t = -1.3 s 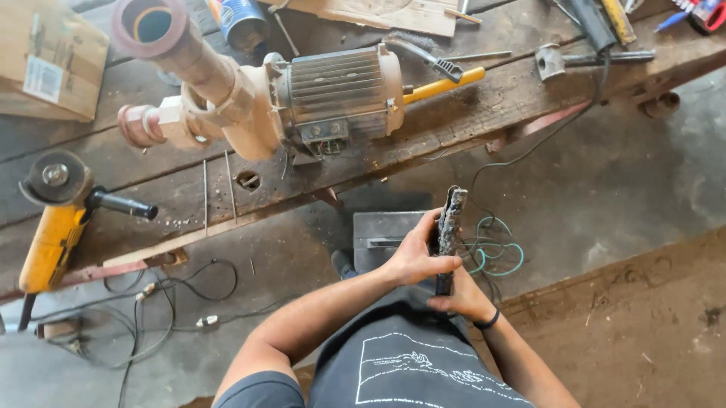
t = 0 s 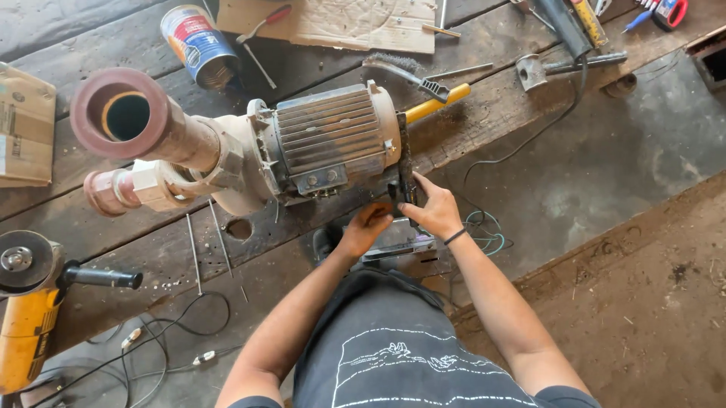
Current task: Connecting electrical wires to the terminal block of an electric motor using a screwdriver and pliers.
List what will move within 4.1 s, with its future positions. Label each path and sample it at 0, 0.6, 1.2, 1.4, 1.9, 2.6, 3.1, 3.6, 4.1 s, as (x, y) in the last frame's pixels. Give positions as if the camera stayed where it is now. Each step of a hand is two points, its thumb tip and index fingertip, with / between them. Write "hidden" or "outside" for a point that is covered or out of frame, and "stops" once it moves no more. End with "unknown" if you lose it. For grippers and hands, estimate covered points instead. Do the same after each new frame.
left hand: (392, 214)/(390, 204) (334, 226)/(332, 212) (290, 174)/(290, 165) (288, 172)/(288, 169) (282, 177)/(289, 169) (282, 181)/(287, 177) (283, 179)/(288, 177) (286, 176)/(290, 176) (282, 179)/(290, 177)
right hand: (401, 205)/(411, 171) (415, 211)/(419, 192) (348, 163)/(345, 160) (349, 159)/(345, 160) (344, 152)/(349, 163) (336, 156)/(343, 165) stops

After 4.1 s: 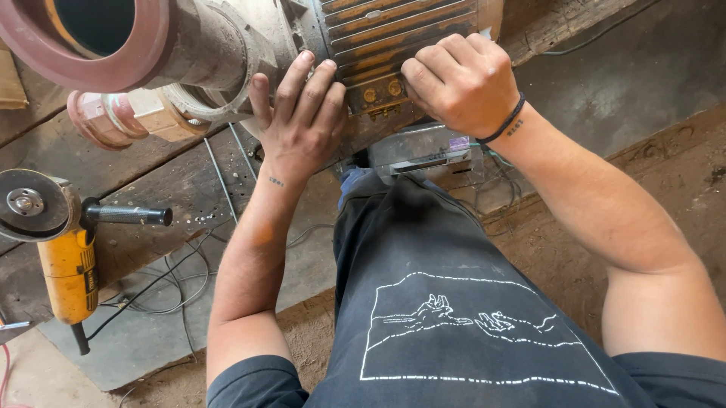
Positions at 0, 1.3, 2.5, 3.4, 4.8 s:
left hand: (333, 93)/(343, 88) (345, 85)/(343, 86) (356, 111)/(356, 102) (392, 152)/(356, 94) (388, 157)/(351, 97)
right hand: (413, 60)/(414, 67) (420, 55)/(415, 66) (411, 65)/(413, 67) (407, 69)/(408, 69) (403, 74)/(412, 69)

